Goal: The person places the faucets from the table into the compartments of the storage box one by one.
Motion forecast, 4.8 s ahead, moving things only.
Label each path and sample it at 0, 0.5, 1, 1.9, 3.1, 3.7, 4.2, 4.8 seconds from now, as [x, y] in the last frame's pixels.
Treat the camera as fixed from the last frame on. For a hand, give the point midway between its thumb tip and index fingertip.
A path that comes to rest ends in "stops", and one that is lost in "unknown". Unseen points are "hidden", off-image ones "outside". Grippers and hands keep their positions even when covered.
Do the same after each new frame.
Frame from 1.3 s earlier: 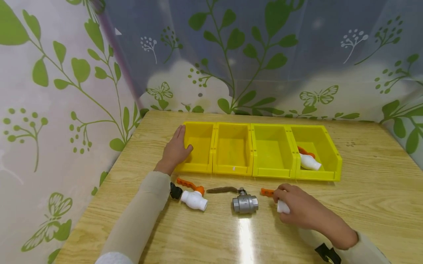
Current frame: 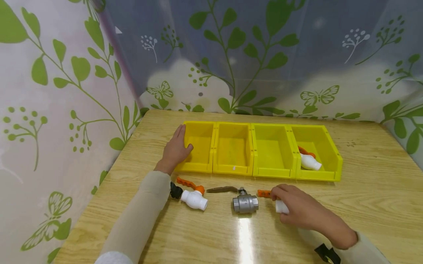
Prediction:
white plastic faucet valve with orange handle: [281, 204] [280, 204] [279, 203] [279, 202] [279, 197] [282, 187] [282, 178] [278, 164]
right hand: [273, 204] [272, 204] [271, 203] [270, 202] [270, 199] [274, 189] [274, 181] [270, 168]

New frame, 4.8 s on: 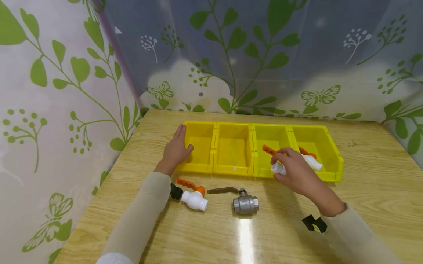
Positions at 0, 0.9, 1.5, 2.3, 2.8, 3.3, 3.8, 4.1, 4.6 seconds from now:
white plastic faucet valve with orange handle: [278, 165] [271, 150] [266, 146] [264, 150] [263, 150] [271, 156] stops
right hand: [270, 168] [264, 153] [261, 150] [260, 152] [259, 150] [267, 146] [292, 137] [304, 134] [314, 137]

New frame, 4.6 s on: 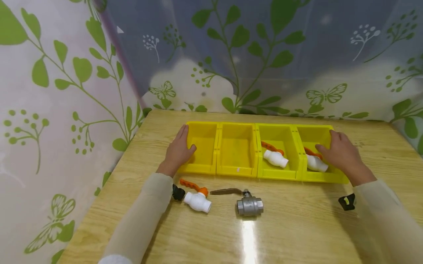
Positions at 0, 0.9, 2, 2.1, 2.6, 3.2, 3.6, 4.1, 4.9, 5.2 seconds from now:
left hand: [193, 135] [192, 135] [209, 139] [216, 144] [236, 160] [245, 180] [250, 195] [252, 203] stops

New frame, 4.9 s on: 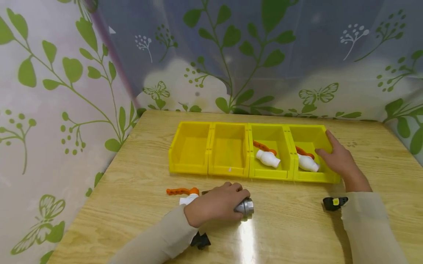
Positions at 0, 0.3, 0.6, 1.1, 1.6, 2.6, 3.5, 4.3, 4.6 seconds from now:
metal faucet valve with brown lever: [241, 206] [242, 206] [242, 206] [242, 207] [241, 211] [242, 214] [243, 219] [243, 215] [243, 212]
left hand: [244, 204] [244, 206] [244, 206] [244, 206] [244, 210] [246, 214] [247, 218] [247, 217] [248, 212]

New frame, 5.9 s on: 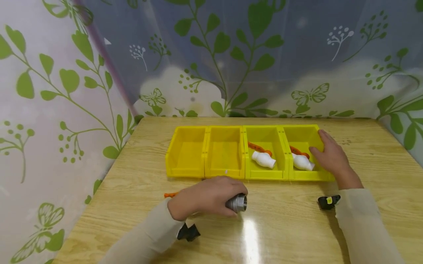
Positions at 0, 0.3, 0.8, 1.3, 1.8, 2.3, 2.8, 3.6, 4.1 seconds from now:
metal faucet valve with brown lever: [235, 202] [233, 198] [228, 190] [224, 182] [223, 173] [222, 162] [223, 157] [228, 153] [229, 153]
left hand: [239, 203] [238, 199] [234, 191] [229, 184] [228, 175] [227, 165] [229, 160] [232, 156] [232, 156]

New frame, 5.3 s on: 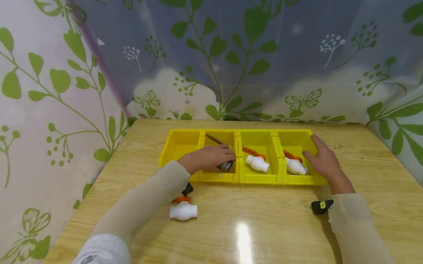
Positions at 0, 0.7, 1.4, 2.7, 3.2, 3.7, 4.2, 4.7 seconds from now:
left hand: [228, 165] [227, 166] [227, 166] [227, 164] [225, 166] [223, 170] [223, 174] [221, 182]

